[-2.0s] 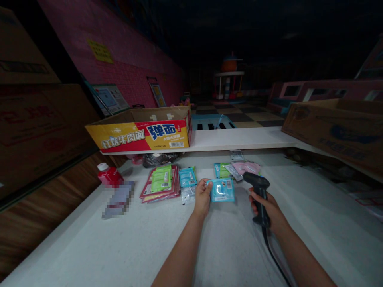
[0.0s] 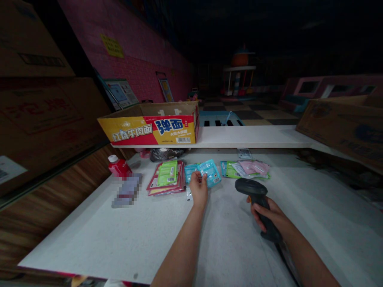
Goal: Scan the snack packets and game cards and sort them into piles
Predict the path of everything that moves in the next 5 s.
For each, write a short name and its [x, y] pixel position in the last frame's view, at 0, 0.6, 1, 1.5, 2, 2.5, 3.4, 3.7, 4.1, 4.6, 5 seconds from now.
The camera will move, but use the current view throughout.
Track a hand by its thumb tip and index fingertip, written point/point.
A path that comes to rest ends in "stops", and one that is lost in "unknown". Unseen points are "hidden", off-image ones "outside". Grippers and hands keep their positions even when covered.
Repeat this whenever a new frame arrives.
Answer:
black barcode scanner: [259, 203] [265, 199] [265, 200] [265, 199] [264, 198] [267, 197] [272, 195] [272, 195] [268, 196] [259, 201] [256, 206]
blue snack packet: [209, 173] [201, 173] [193, 175] stops
white snack packet: [240, 169] [240, 169] [240, 169] [240, 169] [240, 169] [240, 169] [245, 176] [233, 168] [219, 171] [220, 174] [220, 176]
left hand: [207, 173]/[202, 175] [204, 176]/[194, 171] [187, 176]/[185, 169] [207, 189]/[207, 179] [202, 188]/[204, 182] [210, 184]/[212, 178] [242, 175]/[242, 176] [233, 174]/[230, 176] [216, 177]/[211, 181] [209, 175]/[208, 178] [209, 177]/[209, 178]
right hand: [252, 203]/[249, 201] [258, 193]/[255, 194] [257, 194]/[255, 193] [257, 193]/[254, 194] [258, 193]/[255, 193] [259, 191]/[257, 192] [265, 186]/[263, 189] [264, 187]/[262, 189] [259, 190]/[257, 191] [251, 204]/[249, 200] [249, 212]/[247, 208]

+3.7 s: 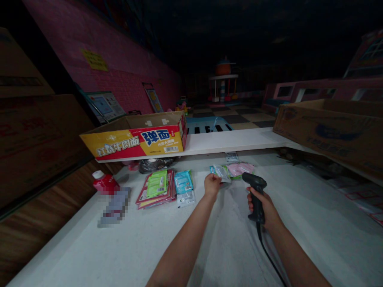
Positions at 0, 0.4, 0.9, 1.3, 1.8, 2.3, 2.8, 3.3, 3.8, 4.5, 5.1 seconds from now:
black barcode scanner: [257, 195] [253, 196] [245, 202] [243, 207] [243, 208] [248, 201] [252, 199] stops
white snack packet: [221, 173] [208, 177] [209, 180] [210, 182] [209, 182] [210, 182] [202, 180] [179, 179] stops
left hand: [222, 179]/[219, 180] [205, 183]/[201, 188] [199, 182]/[198, 185] [199, 184]/[199, 185] [198, 184]/[199, 185] [198, 183]/[199, 185] [193, 183]/[192, 182] [175, 183]/[179, 182] [188, 187]/[189, 182] [198, 189]/[201, 184] [225, 178]/[213, 175]
right hand: [249, 188]/[248, 190] [245, 191]/[244, 192] [238, 205]/[237, 202] [236, 214]/[236, 210] [236, 216]/[236, 211] [240, 200]/[239, 198] [244, 194]/[243, 195] [244, 194]/[243, 196] [244, 194]/[242, 195] [244, 192]/[243, 194] [246, 190]/[243, 192]

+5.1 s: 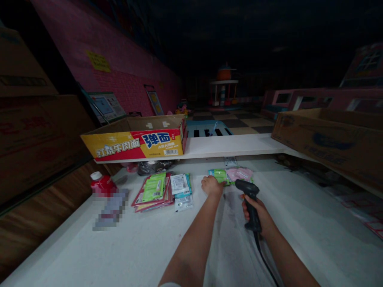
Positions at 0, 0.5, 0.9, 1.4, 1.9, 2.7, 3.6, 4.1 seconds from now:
black barcode scanner: [251, 203] [251, 202] [251, 202] [251, 203] [242, 207] [244, 211] [249, 206] [249, 207]
green snack packet: [221, 175] [220, 176] [219, 177] [217, 178] [203, 177] [200, 177] [174, 184] [174, 186]
left hand: [224, 183]/[212, 179] [219, 184]/[212, 182] [216, 183]/[213, 182] [216, 182]/[211, 183] [203, 185]/[201, 188] [202, 185]/[199, 188] [175, 187]/[173, 190] [168, 190]/[164, 190]
right hand: [244, 195]/[242, 197] [244, 195]/[242, 197] [244, 195]/[242, 197] [244, 196]/[242, 198] [235, 211]/[233, 206] [235, 215]/[234, 211] [243, 203]/[240, 202] [243, 203]/[240, 202]

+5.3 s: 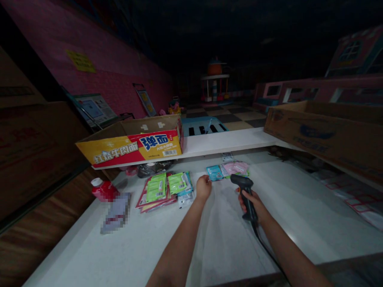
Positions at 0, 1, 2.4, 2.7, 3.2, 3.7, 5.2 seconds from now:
blue snack packet: [215, 173] [208, 176] [201, 176] [203, 177] [175, 181] stops
left hand: [209, 182]/[210, 178] [207, 182]/[204, 183] [202, 183]/[200, 185] [204, 184]/[202, 185] [174, 184]/[176, 184] [172, 188]/[172, 186] [218, 177]/[208, 174]
right hand: [241, 190]/[238, 191] [240, 190]/[236, 190] [236, 197]/[234, 196] [240, 191]/[237, 192] [240, 193]/[238, 193] [240, 193]/[238, 193] [240, 188]/[237, 190]

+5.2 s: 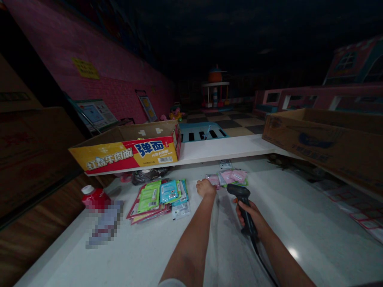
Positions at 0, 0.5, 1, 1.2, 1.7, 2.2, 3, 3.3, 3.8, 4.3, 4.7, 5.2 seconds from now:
black barcode scanner: [244, 206] [244, 207] [245, 208] [245, 208] [243, 208] [239, 213] [243, 211] [245, 210] [245, 210] [244, 209] [244, 210] [252, 203]
pink snack packet: [213, 181] [207, 185] [202, 194] [202, 198] [200, 189] [200, 188] [200, 188] [195, 188] [166, 189] stops
left hand: [216, 187]/[206, 182] [208, 193]/[203, 187] [197, 196]/[197, 197] [194, 193]/[193, 196] [199, 191]/[195, 192] [197, 191]/[196, 191] [198, 190]/[196, 192] [189, 191]/[189, 192] [157, 190]/[158, 188] [179, 201]/[178, 191] [184, 198]/[182, 190] [220, 192]/[222, 187]
right hand: [237, 201]/[235, 201] [237, 201]/[235, 202] [238, 203]/[236, 203] [238, 203]/[235, 203] [235, 205]/[234, 204] [232, 216]/[232, 213] [235, 206]/[234, 206] [237, 205]/[235, 206] [236, 206]/[235, 207] [236, 207]/[236, 205] [237, 205]/[235, 206] [243, 196]/[245, 200]

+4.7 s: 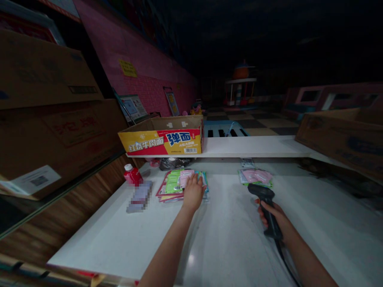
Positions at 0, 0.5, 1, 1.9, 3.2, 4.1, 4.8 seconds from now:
black barcode scanner: [267, 207] [276, 202] [299, 200] [286, 200] [282, 200] [264, 206] [267, 206]
pink snack packet: [262, 175] [262, 175] [264, 172] [242, 174] [255, 180] hidden [226, 183]
small pile of pink and green packets: [253, 177] [253, 177] [256, 172] [233, 174] [246, 177] stops
left hand: [204, 186]/[203, 178] [240, 187]/[242, 182] [261, 180]/[261, 174] [251, 186]/[251, 180] [252, 185]/[245, 177] unknown
right hand: [260, 201]/[256, 202] [267, 194]/[268, 198] [290, 190]/[292, 195] [277, 191]/[278, 195] [276, 193]/[272, 193] [257, 203]/[253, 199] [261, 203]/[257, 202]

